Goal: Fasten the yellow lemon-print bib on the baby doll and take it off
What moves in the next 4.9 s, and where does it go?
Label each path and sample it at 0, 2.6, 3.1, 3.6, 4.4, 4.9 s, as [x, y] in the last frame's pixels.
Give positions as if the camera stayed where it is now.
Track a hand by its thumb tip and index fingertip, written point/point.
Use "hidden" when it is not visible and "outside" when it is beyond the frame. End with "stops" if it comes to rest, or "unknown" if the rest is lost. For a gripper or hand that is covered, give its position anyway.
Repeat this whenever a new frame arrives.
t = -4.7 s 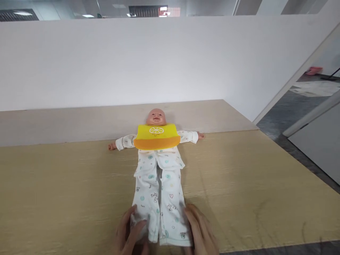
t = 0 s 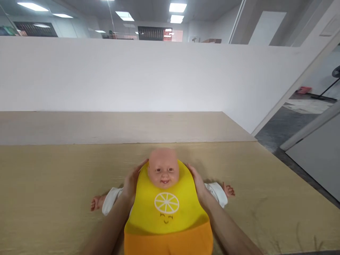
yellow lemon-print bib: [167, 215] [191, 226] [173, 230] [169, 229] [168, 232] [168, 232]
baby doll in white pajamas: [166, 198] [165, 210] [165, 210] [166, 204] stops
left hand: [144, 166]/[150, 160] [158, 191]/[158, 178] [157, 190]/[156, 180] [150, 185]/[150, 179] [151, 191]/[156, 183] [151, 189]/[155, 183]

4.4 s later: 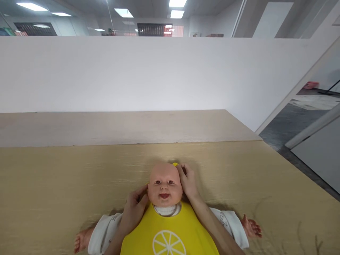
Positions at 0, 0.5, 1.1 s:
right hand: [178, 165]/[177, 171] [181, 165]/[181, 171] [196, 168]/[195, 169]

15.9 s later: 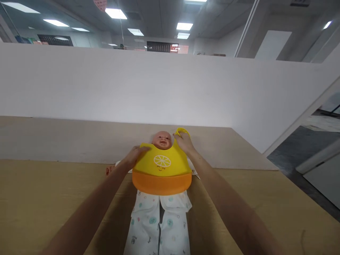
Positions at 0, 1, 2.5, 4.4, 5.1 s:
yellow lemon-print bib: [162, 168] [161, 170] [162, 175] stops
baby doll in white pajamas: [161, 200] [162, 209] [166, 209] [169, 215] [171, 214]
left hand: [151, 150]/[151, 151] [149, 147]/[152, 146] [153, 147]/[155, 145] [151, 145]/[151, 141] [148, 143]/[149, 142]
right hand: [174, 134]/[174, 138] [173, 142]/[171, 143] [164, 147]/[163, 146] unknown

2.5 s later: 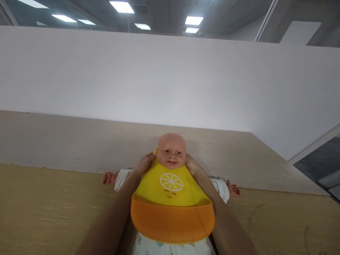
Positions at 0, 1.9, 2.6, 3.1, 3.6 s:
baby doll in white pajamas: [171, 227] [175, 234] [178, 234] stops
left hand: [161, 156]/[162, 153] [158, 154]/[157, 147] [154, 150]/[155, 148] stops

